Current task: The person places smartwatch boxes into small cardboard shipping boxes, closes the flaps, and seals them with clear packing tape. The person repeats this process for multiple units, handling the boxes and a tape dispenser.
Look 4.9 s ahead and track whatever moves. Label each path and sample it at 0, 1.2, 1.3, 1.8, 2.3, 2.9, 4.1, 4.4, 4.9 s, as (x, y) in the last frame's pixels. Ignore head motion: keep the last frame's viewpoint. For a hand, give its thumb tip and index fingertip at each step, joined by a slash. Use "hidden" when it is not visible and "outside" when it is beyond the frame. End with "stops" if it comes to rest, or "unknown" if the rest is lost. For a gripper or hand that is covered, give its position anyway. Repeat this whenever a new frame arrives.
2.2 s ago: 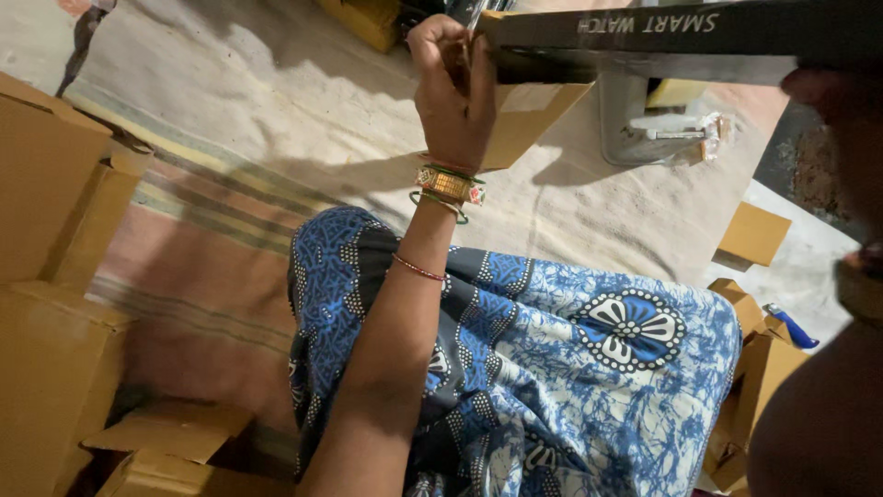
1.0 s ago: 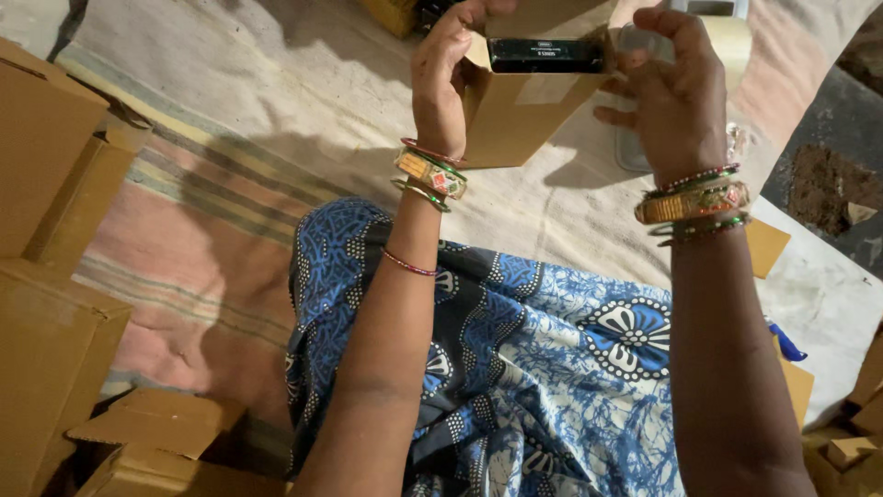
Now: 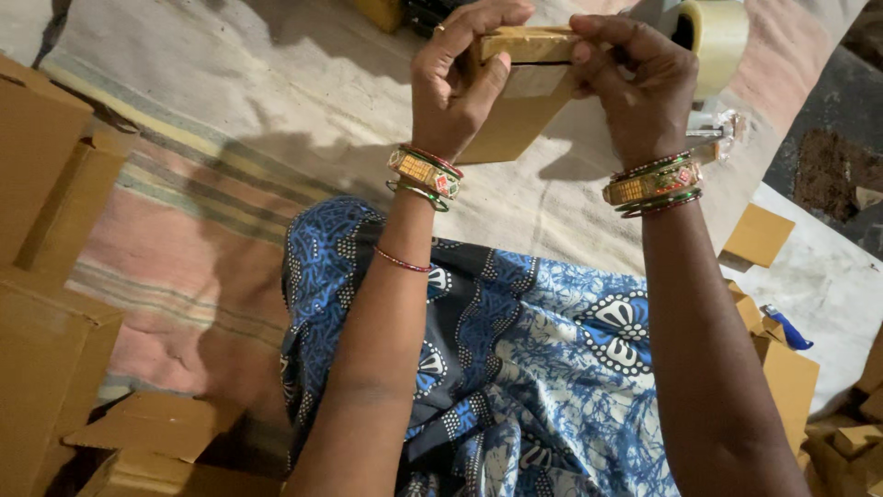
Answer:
small cardboard shipping box: (521, 97) (533, 100) (532, 99) (531, 102) (534, 90) (517, 101) (509, 94) (528, 102) (526, 162)
strip of clear tape: hidden hidden hidden (679, 158) (699, 165) (523, 73) (510, 55) hidden hidden
left hand: (501, 55)/(518, 19) (528, 68)/(499, 72) (526, 69)/(499, 73) (527, 67)/(506, 69) (525, 87)/(514, 51) (538, 93)/(516, 50) (491, 51)/(476, 40) (479, 47)/(468, 17) (543, 104)/(553, 63)
right hand: (579, 47)/(582, 25) (702, 106)/(707, 123) (714, 113)/(708, 120) (684, 167)/(685, 170) (692, 176)/(703, 174) (549, 66)/(556, 59) (509, 79)/(507, 68) (558, 70)/(574, 38) (571, 199)/(550, 196)

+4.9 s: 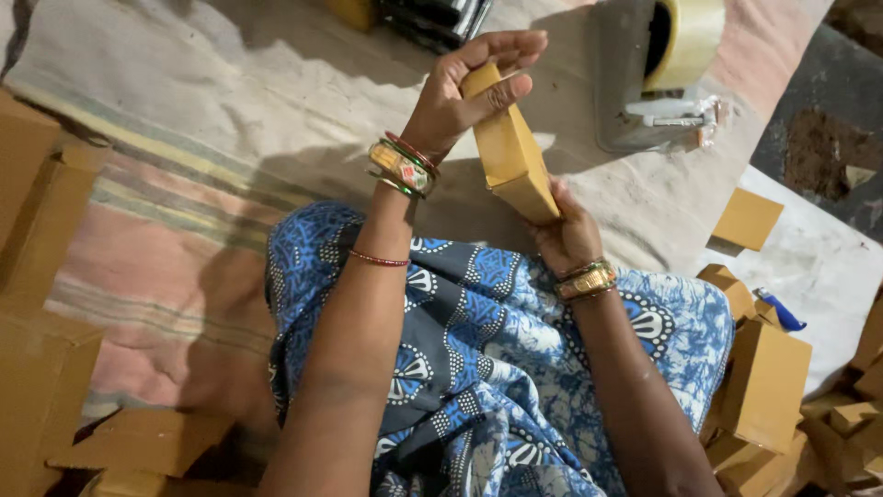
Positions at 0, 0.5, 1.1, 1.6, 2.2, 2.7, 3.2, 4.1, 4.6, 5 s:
small cardboard shipping box: (510, 145) (548, 157) (468, 129) (489, 146) (506, 153) (488, 143) (493, 151) (485, 160) (826, 235) (779, 396)
left hand: (520, 85)/(530, 40) (574, 121)/(561, 74) (432, 41)/(431, 77) (418, 71)/(422, 73) (412, 59)/(446, 96) (414, 57)/(450, 99) (346, 45)/(391, 47) (376, 56)/(396, 96) (362, 33)/(388, 49) (365, 24)/(377, 28)
right hand: (560, 181)/(539, 178) (533, 191)/(558, 143) (563, 176)/(568, 152) (556, 175)/(556, 151) (528, 161)/(570, 123) (476, 161)/(532, 115) (654, 169)/(601, 150) (555, 154)/(578, 141) (849, 304)/(838, 289) (817, 445)/(821, 454)

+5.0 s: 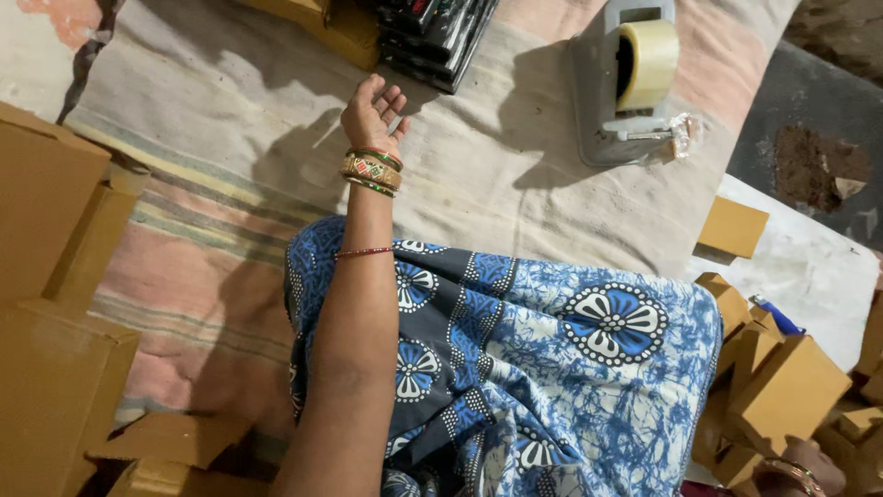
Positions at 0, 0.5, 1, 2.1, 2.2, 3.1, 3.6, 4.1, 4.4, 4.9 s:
small cardboard shipping box: (789, 395) (769, 356) stops
black smartwatch box: (435, 14) (435, 14) (420, 41) (512, 144) (510, 144) (523, 171) (520, 153) (511, 161) (508, 162) (531, 158)
left hand: (370, 77)/(380, 80) (368, 79)/(376, 81) (363, 80)/(379, 85) (511, 152)/(498, 127) (507, 150)/(497, 130) (511, 158)/(536, 160) (505, 139)/(467, 95) (507, 145)/(481, 108) (495, 150)/(474, 113) (484, 141)/(476, 107)
right hand: (835, 444)/(842, 454) (542, 85)/(548, 68) outside (531, 197)/(528, 166) (528, 196)/(526, 166) (624, 159)/(554, 165) (553, 183)/(529, 166) (535, 198)/(527, 167) (557, 187)/(522, 167) (594, 172)/(521, 160)

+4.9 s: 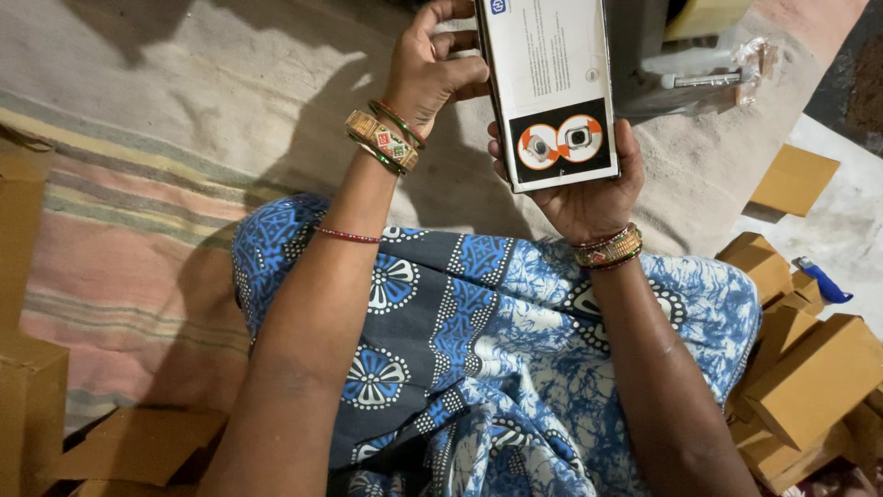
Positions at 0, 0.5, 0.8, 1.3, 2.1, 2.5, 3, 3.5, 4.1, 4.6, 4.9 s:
black smartwatch box: (552, 86) (499, 140) (527, 106) (544, 107) (540, 109) (557, 105) (579, 96) (585, 98) (581, 91) (525, 95) (516, 92)
white tray with orange smartwatch: hidden hidden hidden hidden hidden (516, 107) (471, 78) outside (440, 21) (491, 88) (485, 88)
left hand: (484, 66)/(476, 14) (509, 73)/(530, 120) (527, 82)/(518, 26) (527, 105)/(529, 36) (522, 107)/(524, 35) (493, 93)/(503, 30) (437, 15)/(475, 22) outside outside (486, 28)/(524, 16) (480, 40)/(500, 20)
right hand: (629, 123)/(533, 96) (542, 154)/(523, 105) (532, 148)/(557, 79) (538, 146)/(563, 74) (523, 155)/(559, 77) (558, 141)/(564, 78) (633, 116)/(583, 91) (644, 118)/(561, 85) (608, 121)/(576, 96) (514, 153)/(570, 72) (499, 163)/(550, 85)

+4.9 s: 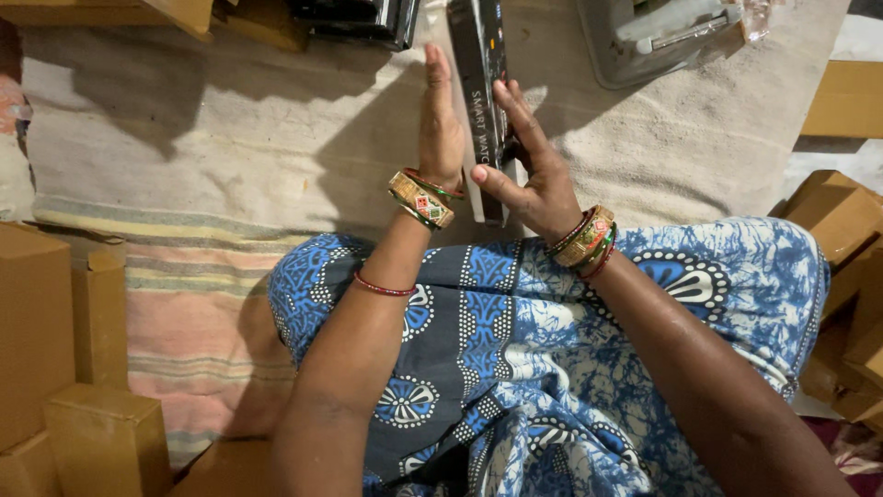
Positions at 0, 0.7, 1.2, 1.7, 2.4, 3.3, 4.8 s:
black smartwatch box: (480, 105) (481, 91) (497, 93) (486, 85) (495, 114) (739, 90) (810, 21)
small cardboard shipping box: hidden hidden hidden hidden hidden (515, 18) (481, 59)
left hand: (430, 71)/(456, 42) (387, 47)/(433, 25) (445, 56)/(452, 15) (443, 66)/(434, 14) (220, 16)/(236, 5) (601, 57)/(566, 48) (427, 26)/(424, 3)
right hand: (477, 175)/(506, 90) (493, 186)/(487, 103) (499, 182)/(516, 76) (512, 180)/(549, 55) (528, 172)/(579, 127) (781, 92)/(848, 48) (882, 160)/outside

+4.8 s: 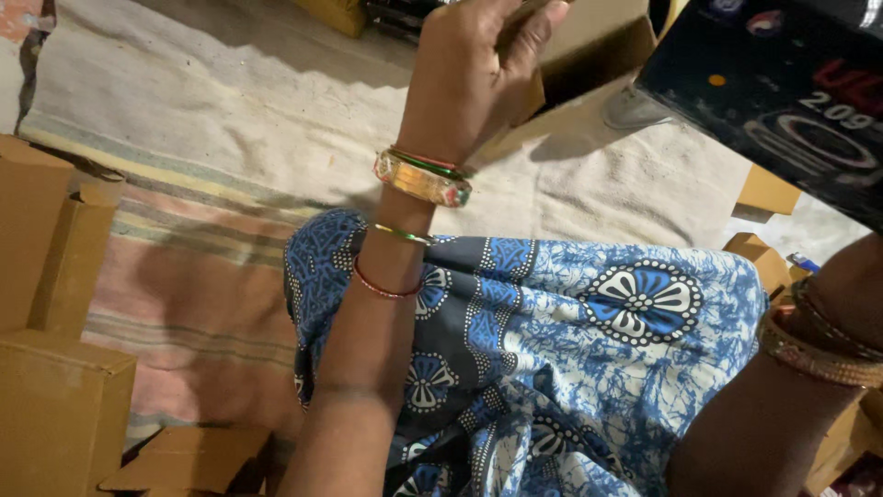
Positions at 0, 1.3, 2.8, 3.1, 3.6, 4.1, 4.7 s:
black smartwatch box: (780, 104) (600, 31) hidden hidden hidden hidden hidden
small cardboard shipping box: (579, 62) (519, 78) (494, 62) (493, 67) (499, 56) (513, 56) (507, 43)
left hand: (545, 22)/(545, 4) (488, 25)/(489, 3) (480, 11)/(474, 13) (472, 16)/(470, 32) (504, 26)/(470, 38) (509, 28)/(477, 34) (502, 8)/outside
right hand: (820, 201)/(851, 166) (656, 55)/outside (546, 5)/(547, 15) (557, 29)/(542, 16) (521, 57)/(523, 34) (680, 59)/(698, 73) (674, 115)/(675, 115)

